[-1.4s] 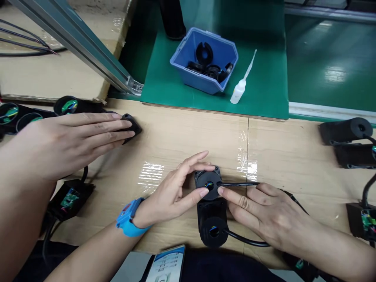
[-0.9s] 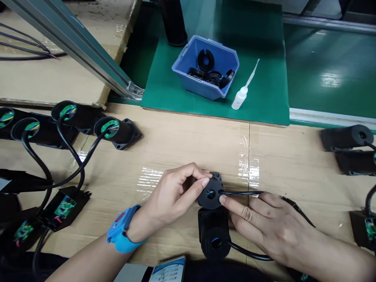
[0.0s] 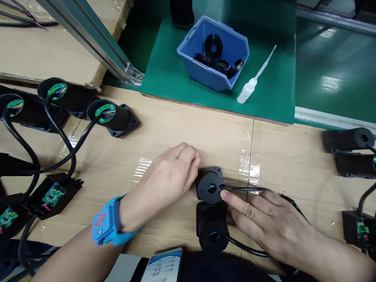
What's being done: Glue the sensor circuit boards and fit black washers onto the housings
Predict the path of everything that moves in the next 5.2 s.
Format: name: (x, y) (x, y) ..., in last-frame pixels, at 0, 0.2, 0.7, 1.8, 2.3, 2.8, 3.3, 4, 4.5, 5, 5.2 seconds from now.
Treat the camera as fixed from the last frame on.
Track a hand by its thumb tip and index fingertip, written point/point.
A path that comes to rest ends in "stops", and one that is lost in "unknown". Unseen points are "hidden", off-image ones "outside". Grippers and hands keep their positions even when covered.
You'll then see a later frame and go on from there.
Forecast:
black sensor housing with cable and driver box: (210, 186) (210, 186) (210, 186) (208, 186) (211, 188) (219, 185) (218, 192) (219, 193) (215, 189) (224, 206) (230, 210)
black sensor housing with cable and driver box: (213, 229) (213, 229) (213, 229) (213, 229) (213, 229) (213, 229) (218, 227) (221, 239) stops
left hand: (196, 160)/(194, 167) (203, 161)/(190, 175) (207, 158)/(211, 161) (207, 166)/(197, 173) (197, 200)/(202, 202) (217, 198)/(214, 204) (216, 260)/(211, 245) (216, 238)/(208, 231) (218, 203)/(217, 171) (221, 216)/(218, 175) (229, 215)/(220, 172)
right hand: (248, 216)/(232, 213) (248, 216)/(232, 213) (248, 216)/(233, 213) (246, 214)/(233, 212) (244, 214)/(236, 212) (244, 217)/(234, 213) (242, 219)/(233, 211) (241, 220)/(230, 209) (253, 199)/(250, 193) (260, 197)/(254, 191) (244, 237)/(250, 191)

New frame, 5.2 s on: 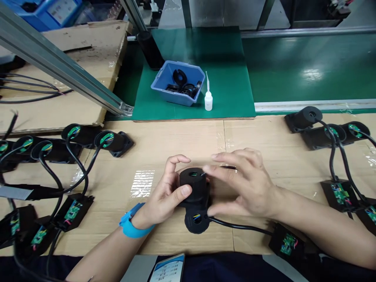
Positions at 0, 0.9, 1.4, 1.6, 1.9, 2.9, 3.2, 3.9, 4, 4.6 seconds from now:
black sensor housing with cable and driver box: (193, 186) (199, 214) (200, 214) (198, 212) (199, 212) (199, 209) (203, 214) (217, 159) stops
black sensor housing with cable and driver box: (197, 219) hidden hidden hidden hidden hidden hidden (206, 213) (208, 213) (205, 229)
left hand: (191, 189)/(188, 162) (212, 255)/(197, 195) (210, 261)/(199, 201) (205, 257)/(198, 202) (206, 256)/(198, 205) (205, 241)/(188, 194) (205, 250)/(198, 194) (201, 227)/(207, 201) (203, 223)/(209, 198) (209, 233)/(214, 211)
right hand: (209, 205)/(207, 170) (208, 233)/(211, 197) (211, 237)/(209, 201) (209, 224)/(208, 196) (208, 228)/(213, 195) (213, 233)/(210, 199) (211, 235)/(218, 204) (220, 193)/(212, 185) (216, 246)/(210, 209) (220, 234)/(213, 221)

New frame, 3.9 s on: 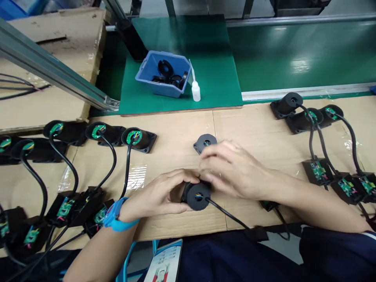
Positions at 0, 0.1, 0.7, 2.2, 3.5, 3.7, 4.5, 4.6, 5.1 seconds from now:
black sensor housing with cable and driver box: (206, 144) (206, 144) (206, 144) (211, 139) hidden hidden hidden hidden hidden
black sensor housing with cable and driver box: (197, 194) (198, 193) (196, 206) (196, 161) hidden hidden hidden hidden hidden
black sensor housing with cable and driver box: (105, 133) (105, 133) (105, 133) (105, 133) (105, 133) (105, 133) (89, 144) (84, 144) (119, 152)
black sensor housing with cable and driver box: (139, 139) (139, 139) (139, 139) (139, 139) (139, 139) (139, 139) (131, 146) (129, 145) (145, 137)
left hand: (193, 208)/(198, 185) (195, 204)/(200, 182) (199, 211)/(205, 193) (202, 176)/(202, 140) (233, 168)/(241, 142) (70, 197)/(80, 176) outside (44, 242)/(67, 214) (122, 167)/(127, 125)
right hand: (207, 174)/(200, 168) (206, 221)/(200, 190) (211, 211)/(203, 201) (284, 234)/(283, 230) unknown

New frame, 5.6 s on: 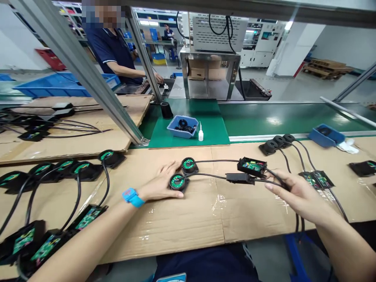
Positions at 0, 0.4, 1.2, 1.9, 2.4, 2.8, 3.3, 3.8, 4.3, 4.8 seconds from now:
black sensor housing with cable and driver box: (178, 183) (205, 186) (205, 186) (205, 186) (205, 186) (205, 186) (205, 186) (206, 186) (200, 191) (199, 194)
black sensor housing with cable and driver box: (189, 166) (211, 166) stops
white glue bottle with long nozzle: (201, 136) (201, 136) (201, 136) (211, 132) (218, 130) (238, 148) (244, 153) (244, 154) (235, 159) (230, 173)
black slotted washer: hidden hidden hidden hidden (183, 128) (179, 171) (180, 173) (173, 175) stops
black slotted washer: hidden hidden hidden hidden (186, 126) (183, 157) (191, 161) stops
left hand: (183, 195)/(182, 162) (197, 168)/(196, 162) (184, 131)/(182, 129) (189, 128)/(189, 123) (184, 129)/(186, 130) (185, 156)/(185, 161) (191, 167)/(188, 162) (213, 194)/(205, 177) (202, 195)/(204, 177) (203, 198)/(201, 182)
right hand: (264, 183)/(258, 175) (280, 169)/(279, 161) (198, 140)/(201, 135) unknown

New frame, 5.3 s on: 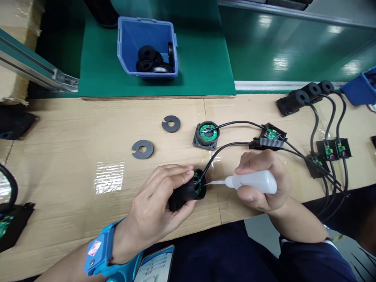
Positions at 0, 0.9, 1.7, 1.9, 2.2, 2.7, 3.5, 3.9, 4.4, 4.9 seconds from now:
black sensor housing with cable and driver box: (187, 189) (188, 188) (193, 189) (198, 190) stops
black sensor housing with cable and driver box: (206, 135) (206, 135) (206, 135) (206, 135) (206, 135) (206, 135) (201, 142) (200, 150) stops
white glue bottle with long nozzle: (254, 183) (250, 183) (266, 174) (251, 170) (242, 172) (244, 169) (280, 129) (271, 134) (263, 140) (266, 143)
left hand: (192, 192)/(193, 178) (193, 191)/(195, 178) (197, 200)/(191, 166) (203, 204)/(195, 160) (205, 204)/(199, 159) (205, 206)/(198, 160) (212, 150)/(205, 130) (202, 155)/(211, 132) (202, 156)/(216, 133) (204, 159)/(215, 134)
right hand: (237, 192)/(238, 174) (234, 195)/(233, 175) (244, 184)/(240, 163) (238, 179)/(239, 166) (225, 186)/(231, 172) (226, 180)/(232, 170) (293, 114)/(269, 128) (271, 129)/(259, 132) (250, 140)/(250, 136) (252, 148)/(257, 134)

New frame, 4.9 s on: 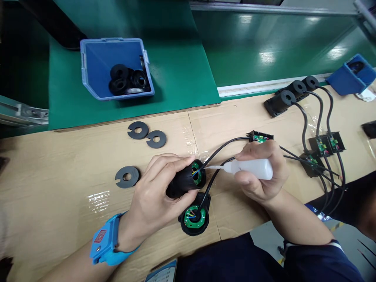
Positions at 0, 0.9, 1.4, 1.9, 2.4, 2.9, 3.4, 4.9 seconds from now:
black sensor housing with cable and driver box: (194, 215) (194, 215) (194, 215) (194, 215) (194, 215) (197, 213) (193, 210) (192, 204)
black sensor housing with cable and driver box: (187, 178) (198, 176) (196, 174) (195, 171) stops
white glue bottle with long nozzle: (250, 169) (239, 164) (247, 154) (225, 85) (192, 83) stops
black slotted washer: (127, 177) (127, 177) (127, 177) (127, 177) (128, 177) (176, 226) (161, 232) (194, 204)
left hand: (192, 182)/(199, 158) (204, 188)/(200, 162) (203, 186)/(199, 159) (96, 187)/(116, 183) (134, 183)/(126, 184) (199, 232)/(174, 238) (172, 244)/(167, 238) (193, 226)/(192, 206)
right hand: (236, 178)/(240, 159) (221, 176)/(226, 163) (240, 150)/(236, 151) (218, 88)/(221, 79) (201, 93)/(207, 65) (209, 198)/(214, 188) (215, 205)/(221, 203) (206, 230)/(202, 220)

